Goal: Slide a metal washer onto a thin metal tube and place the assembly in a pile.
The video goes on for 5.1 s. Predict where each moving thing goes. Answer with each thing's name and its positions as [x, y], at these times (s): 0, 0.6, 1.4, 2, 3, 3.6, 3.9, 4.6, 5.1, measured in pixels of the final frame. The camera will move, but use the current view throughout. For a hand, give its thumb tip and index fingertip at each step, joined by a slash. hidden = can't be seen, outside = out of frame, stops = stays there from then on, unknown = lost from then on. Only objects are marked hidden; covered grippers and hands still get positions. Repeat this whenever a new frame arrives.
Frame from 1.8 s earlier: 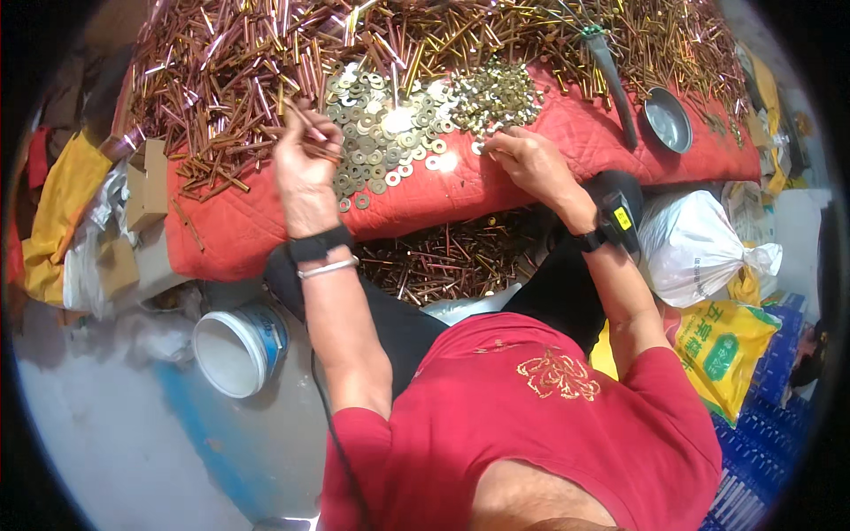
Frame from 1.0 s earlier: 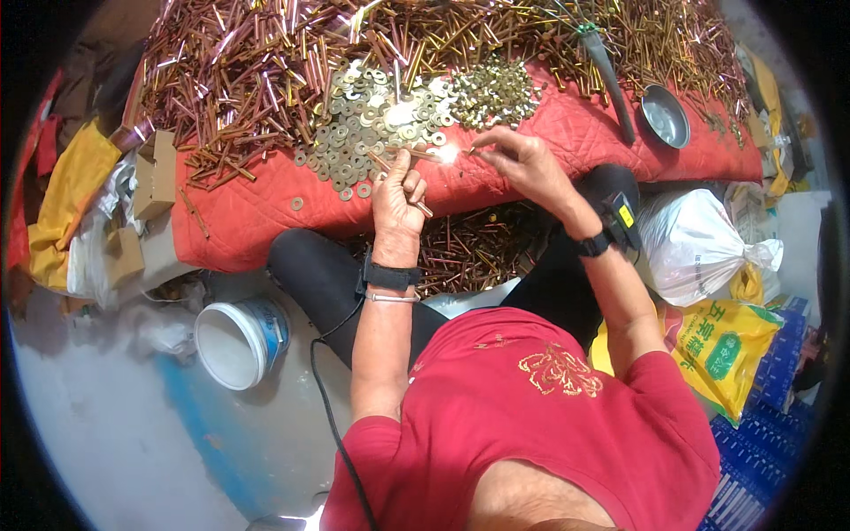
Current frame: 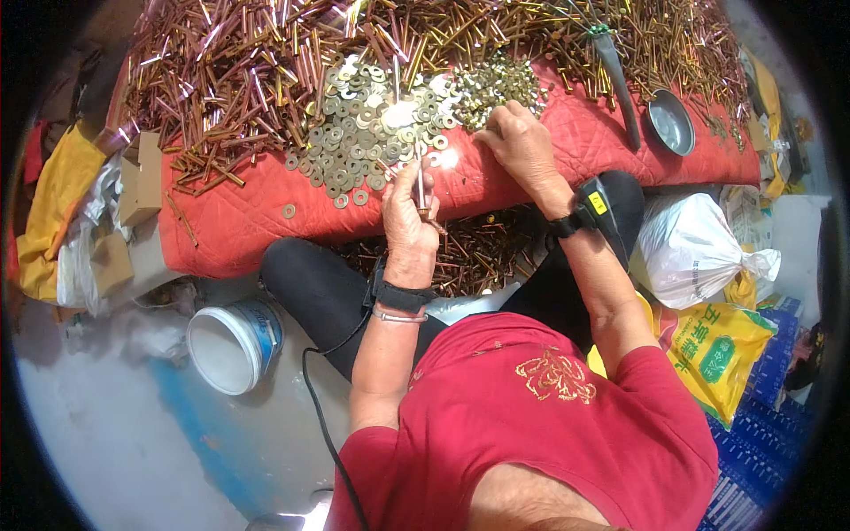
copper-colored metal tube: [421, 183] [457, 186] [481, 202] [466, 206] [449, 210] [462, 243] hidden hidden hidden
copper-colored metal tube: hidden hidden hidden hidden hidden hidden hidden [385, 66] [406, 165]
copper-colored metal tube: [433, 223] [422, 178] [440, 189] [432, 188] [421, 188] [433, 195] [375, 164] [381, 162] [385, 161]
left hand: [410, 164]/[420, 161] [453, 187]/[453, 192] [468, 207]/[481, 215] [458, 204]/[465, 209] [444, 201]/[457, 209] [448, 205]/[459, 220] [392, 162]/[410, 167] [396, 88]/[386, 91] [400, 169]/[405, 161]
right hand: [488, 130]/[499, 128] [480, 165]/[477, 160] [502, 183]/[506, 187] [479, 167]/[466, 142] [467, 179]/[457, 134] [458, 163]/[442, 150] [422, 86]/[414, 75] [454, 54]/[463, 52] [486, 161]/[479, 152]

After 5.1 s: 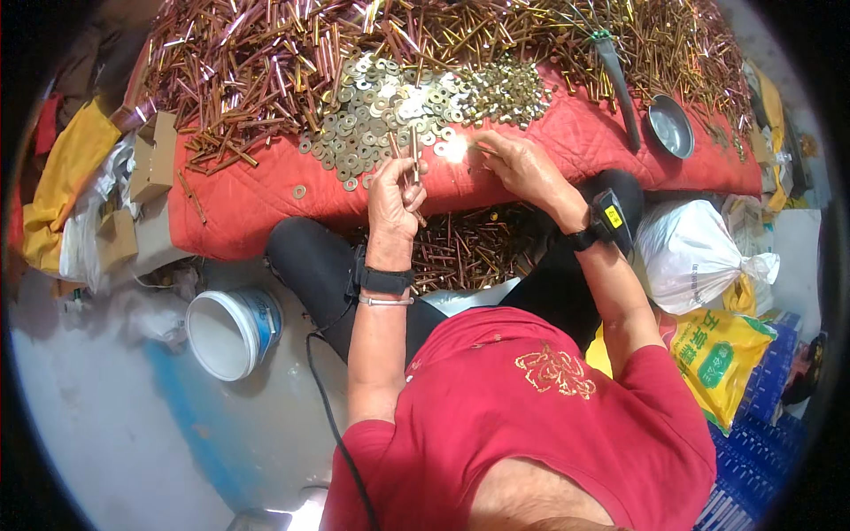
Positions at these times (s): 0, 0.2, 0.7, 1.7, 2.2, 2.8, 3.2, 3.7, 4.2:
copper-colored metal tube: [414, 154] [419, 157] [418, 162] [460, 170] [426, 147] [478, 176] [452, 152] [419, 188] [463, 185]
copper-colored metal tube: [394, 149] [392, 159] [410, 218] [415, 166] [417, 151] [408, 160] [401, 166] [394, 173] [432, 181]
left hand: [408, 157]/[414, 150] [406, 165]/[416, 161] [391, 159]/[402, 153] [437, 155]/[440, 168] [449, 144]/[442, 142] [493, 166]/[483, 159] [467, 152]/[460, 146] [408, 166]/[433, 179] [456, 184]/[469, 204]
right hand: [491, 154]/[484, 145] [483, 149]/[475, 146] [461, 142]/[454, 139] [489, 127]/[470, 127] [466, 161]/[462, 145] [487, 173]/[490, 163] [476, 168]/[483, 161] [480, 122]/[485, 116] [483, 159]/[474, 154]

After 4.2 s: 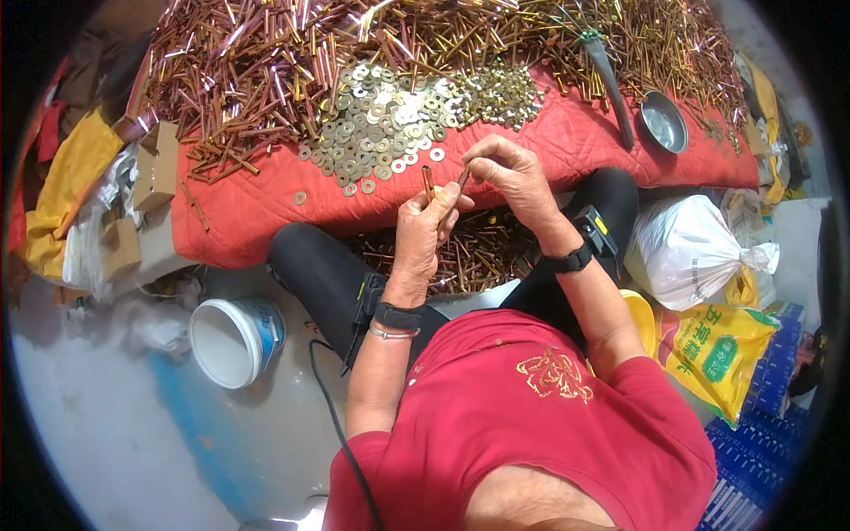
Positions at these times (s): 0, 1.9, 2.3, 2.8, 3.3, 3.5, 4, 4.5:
copper-colored metal tube: [458, 186] [461, 186] [457, 201] [447, 207] hidden hidden hidden hidden
copper-colored metal tube: [428, 183] [433, 170] [428, 188] [426, 181] [418, 176] [416, 166] [430, 189] [436, 189]
thin gold bolt: hidden hidden hidden hidden hidden [426, 60] [477, 159] [460, 159]
left hand: [451, 185]/[465, 204] [457, 181]/[464, 205] [449, 194]/[457, 214] [446, 189]/[455, 210] [438, 172]/[447, 192] [413, 168]/[435, 179] [414, 168]/[434, 168] [420, 178]/[430, 179]
right hand: [476, 160]/[468, 156] [475, 162]/[469, 120] [469, 167]/[465, 133] [468, 161]/[462, 132] [452, 81]/[448, 68] [440, 75]/[432, 66] [498, 166]/[498, 159] [485, 145]/[480, 142]

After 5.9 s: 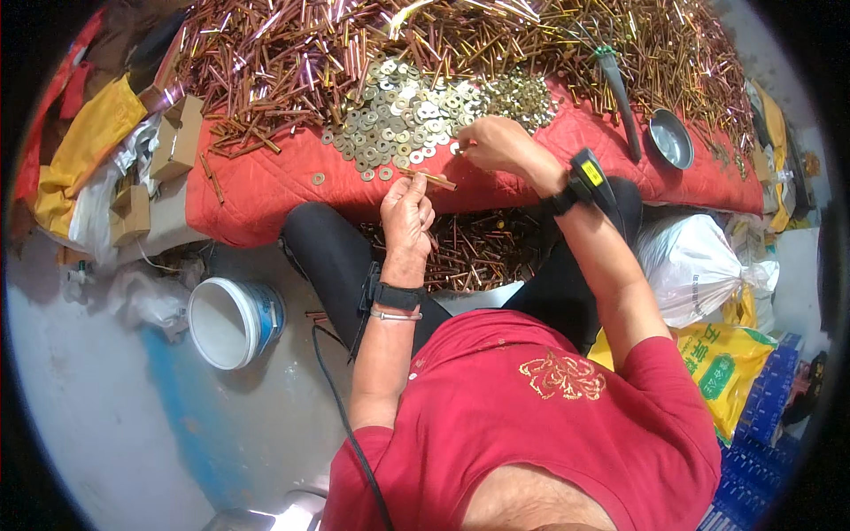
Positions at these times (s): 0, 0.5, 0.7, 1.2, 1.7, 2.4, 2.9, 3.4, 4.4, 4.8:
copper-colored metal tube: [433, 181] [434, 169] [433, 168] [455, 176] [441, 183] [474, 186] [488, 194] [475, 201] [479, 195] [482, 194]
flat metal washer: [456, 147] [461, 143] [467, 167] [478, 180] [446, 211] hidden hidden hidden hidden hidden
left hand: [419, 172]/[418, 184] [415, 160]/[416, 174] [413, 163]/[415, 174] [441, 168]/[442, 177] [430, 167]/[446, 169] [467, 183]/[479, 196] [483, 195]/[484, 208] [475, 190]/[484, 208] stops
right hand: [471, 148]/[465, 144] [472, 154]/[458, 145] [486, 175]/[477, 165] [492, 188]/[486, 177] [487, 123]/[485, 117] [494, 167]/[489, 163] [500, 181]/[504, 187] [504, 177]/[502, 172] [495, 161]/[486, 133] [493, 168]/[486, 134]

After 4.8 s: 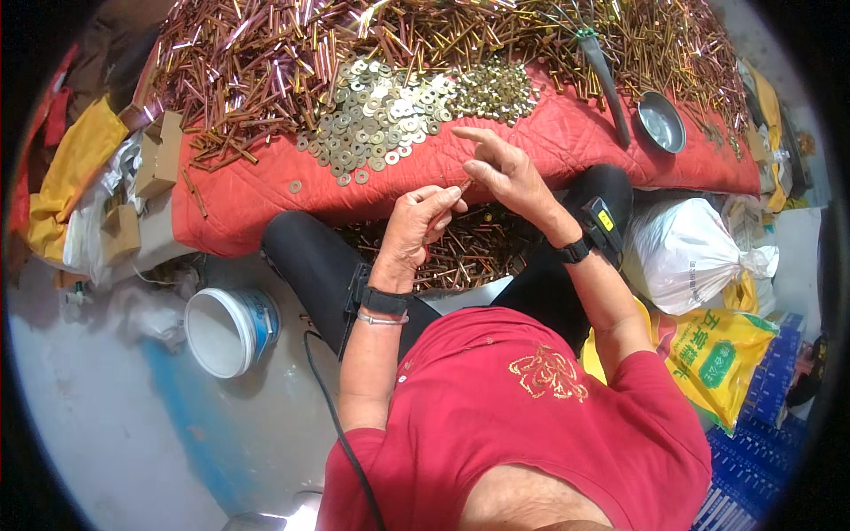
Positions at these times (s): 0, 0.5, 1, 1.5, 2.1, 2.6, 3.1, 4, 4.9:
copper-colored metal tube: [460, 192] [458, 195] [462, 246] hidden hidden hidden hidden hidden hidden
copper-colored metal tube: hidden hidden hidden [408, 187] [408, 171] [408, 158] [415, 171] [447, 169] [449, 172]
flat metal washer: hidden hidden hidden hidden hidden [461, 138] [457, 139] [456, 162] hidden
left hand: [452, 190]/[458, 206] [452, 192]/[458, 209] [461, 192]/[455, 191] [405, 176]/[404, 155] [440, 134]/[437, 124] [401, 142]/[420, 138] [400, 166]/[400, 161] [433, 172]/[441, 170] [449, 166]/[451, 169]
right hand: [469, 165]/[460, 130] [465, 164]/[453, 134] [462, 116]/[449, 110] [440, 62]/[438, 43] [488, 142]/[475, 128] [487, 137]/[480, 133] [470, 141]/[468, 136] [476, 168]/[461, 156] [466, 141]/[457, 145]

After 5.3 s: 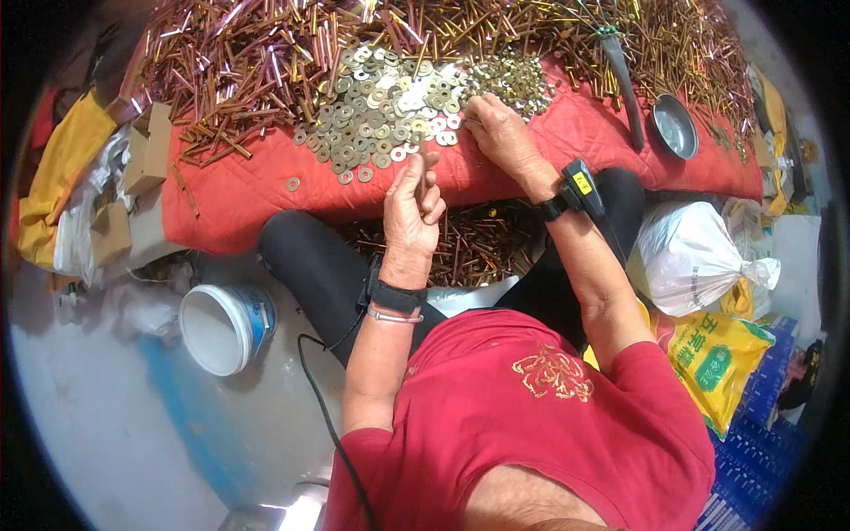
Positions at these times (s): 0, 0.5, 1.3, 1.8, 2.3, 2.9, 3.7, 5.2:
copper-colored metal tube: [422, 179] [465, 171] [464, 196] [465, 184] [466, 184] [466, 179] [452, 181] hidden
left hand: [411, 158]/[431, 158] [455, 178]/[460, 177] [452, 188]/[463, 200] [460, 186]/[459, 193] [457, 186]/[456, 195] [454, 186]/[456, 195] [447, 180]/[451, 190] [232, 79]/[232, 83]
right hand: [472, 116]/[473, 111] [483, 158]/[477, 151] [492, 175]/[491, 172] [485, 164]/[475, 143] [470, 159]/[463, 120] [475, 159]/[464, 128] [469, 151]/[458, 122] [448, 23]/[445, 17]

